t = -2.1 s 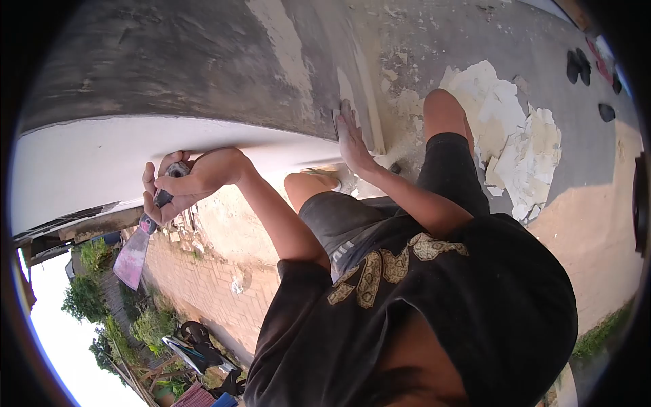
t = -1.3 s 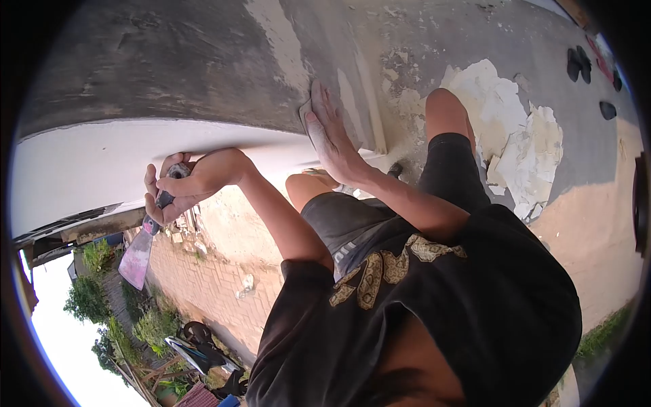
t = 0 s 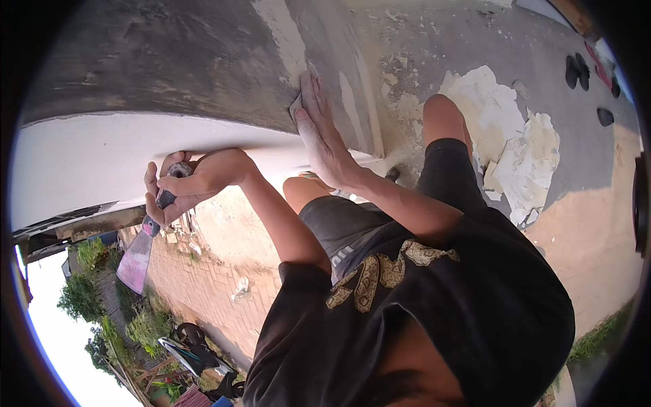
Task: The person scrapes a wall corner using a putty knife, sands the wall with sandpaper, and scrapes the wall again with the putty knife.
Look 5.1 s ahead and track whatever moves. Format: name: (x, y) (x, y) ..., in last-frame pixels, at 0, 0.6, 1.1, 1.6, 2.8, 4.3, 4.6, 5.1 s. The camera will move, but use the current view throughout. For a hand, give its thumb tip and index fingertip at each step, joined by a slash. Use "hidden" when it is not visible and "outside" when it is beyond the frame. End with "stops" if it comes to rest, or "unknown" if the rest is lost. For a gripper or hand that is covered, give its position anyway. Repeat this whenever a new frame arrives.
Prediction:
pink-stained putty knife with black handle: (148, 233) (146, 232) (146, 230) (144, 230) (141, 233) (143, 236) (141, 237) (261, 217)
reddish-brown sandpaper: (298, 108) (290, 103) (285, 102) (282, 105) (329, 126) (335, 118) (347, 129) (366, 178)
left hand: (158, 181)/(150, 196) (158, 177)/(147, 195) (156, 180)/(149, 194) (154, 178)/(147, 193) (153, 180)/(145, 194) (155, 183)/(147, 195) (156, 179)/(144, 182) (318, 201)/(316, 189)
right hand: (299, 114)/(311, 75) (297, 109)/(307, 71) (289, 108)/(301, 68) (283, 114)/(293, 69) (329, 145)/(324, 106) (329, 121)/(338, 86) (345, 105)/(343, 97) (406, 116)/(337, 116)

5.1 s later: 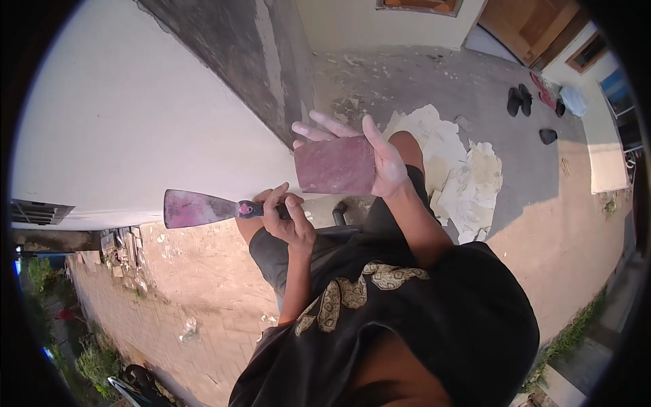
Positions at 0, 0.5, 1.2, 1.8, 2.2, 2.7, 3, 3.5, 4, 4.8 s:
pink-stained putty knife with black handle: (232, 209) (212, 229) (251, 217) (325, 179) (329, 158) (328, 174) (334, 179) (357, 168) (348, 173) (334, 184)
reddish-brown sandpaper: (335, 166) (316, 190) (305, 220) (348, 193) (359, 173) (343, 185) (342, 207) (347, 202) (340, 201) (336, 211)
left hand: (287, 195)/(286, 184) (282, 204)/(275, 203) (310, 212)/(294, 209) (350, 207)/(338, 183) (358, 182)/(344, 162) (347, 198)/(342, 197) (347, 205)/(343, 200) (345, 209)/(340, 206) (342, 210)/(335, 209) (341, 212)/(336, 214)
right hand: (369, 114)/(313, 115) (340, 138)/(290, 143) (286, 185)/(265, 190) (351, 162)/(345, 174) (361, 150)/(356, 153) (346, 179)/(341, 171) (333, 189)/(336, 165) (352, 166)/(357, 158) (344, 175)/(344, 180) (330, 188)/(333, 192)

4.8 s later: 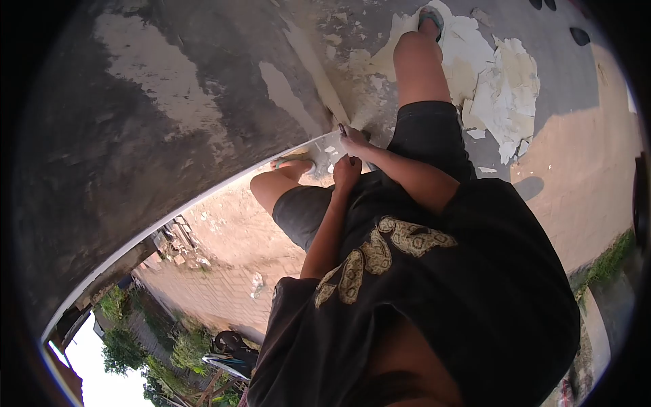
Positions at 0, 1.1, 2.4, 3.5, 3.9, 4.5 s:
pink-stained putty knife with black handle: (342, 128) (327, 85) (321, 72) (324, 73) (323, 73) (324, 78)
reddish-brown sandpaper: (353, 158) (372, 146) stops
left hand: (358, 159)/(354, 161) (379, 157)/(373, 156) stops
right hand: (338, 136)/(344, 137) (334, 96)/(322, 83) (328, 81)/(314, 72) (330, 76)/(321, 71) (332, 76)/(321, 72) (330, 84)/(322, 79)

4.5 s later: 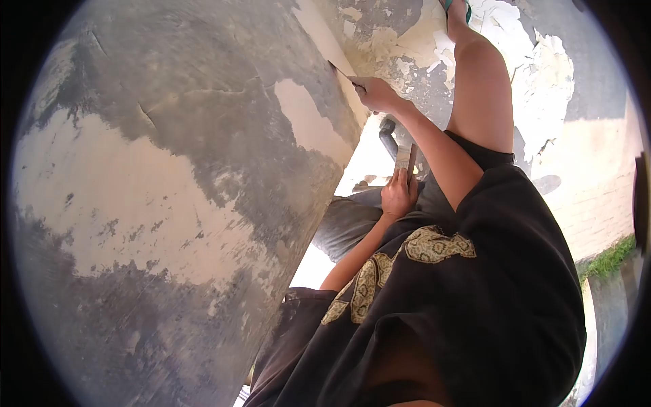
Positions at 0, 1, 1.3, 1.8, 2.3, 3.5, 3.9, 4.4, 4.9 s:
pink-stained putty knife with black handle: (351, 79) (353, 185) (345, 178) (343, 167) (346, 170) (340, 169) stops
reddish-brown sandpaper: (406, 163) (398, 168) (395, 169) (394, 166) stops
left hand: (414, 177)/(407, 176) (408, 180)/(401, 171) stops
right hand: (359, 88)/(348, 79) (373, 202)/(360, 181) (364, 192)/(355, 187) (359, 181)/(357, 174) (359, 186)/(354, 170) (352, 183)/(352, 173) (352, 174)/(354, 178) (353, 182)/(352, 178) (357, 179)/(358, 181)

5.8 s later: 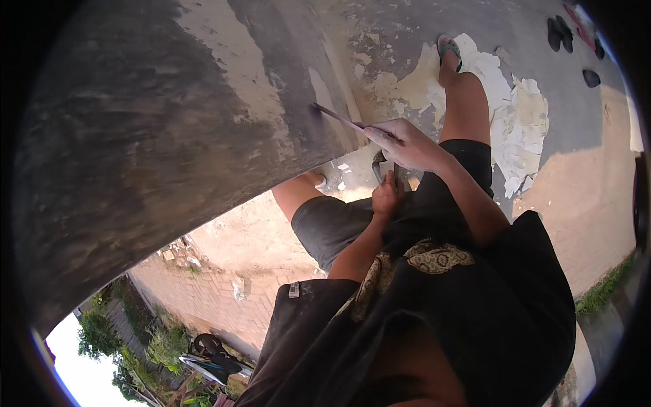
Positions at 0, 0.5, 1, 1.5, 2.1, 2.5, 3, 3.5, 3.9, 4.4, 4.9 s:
pink-stained putty knife with black handle: (356, 125) (354, 123) (372, 112) (360, 129) (355, 142) (361, 148) (361, 145) (354, 130) (335, 78) (373, 118) (366, 93)
reddish-brown sandpaper: (391, 172) (391, 171) (392, 170) (394, 176) (394, 183) (394, 185) (393, 184) (395, 176) (395, 168) (390, 167) (390, 179)
left hand: (399, 180)/(393, 177) (400, 181)/(393, 173) (399, 180)/(393, 178) (399, 180)/(394, 177) (400, 183)/(393, 178) (399, 184)/(393, 176) (400, 182)/(394, 176) (400, 180)/(394, 177) (401, 180)/(395, 176) (397, 180)/(384, 159) (399, 181)/(399, 176)
right hand: (365, 131)/(377, 147) (364, 128)/(361, 137) (372, 116)/(365, 113) (368, 136)/(357, 127) (359, 144)/(350, 135) (365, 154)/(357, 144) (361, 144)/(352, 136) (354, 134)/(343, 118) (339, 82)/(330, 76) (374, 98)/(372, 103) (363, 103)/(366, 74)

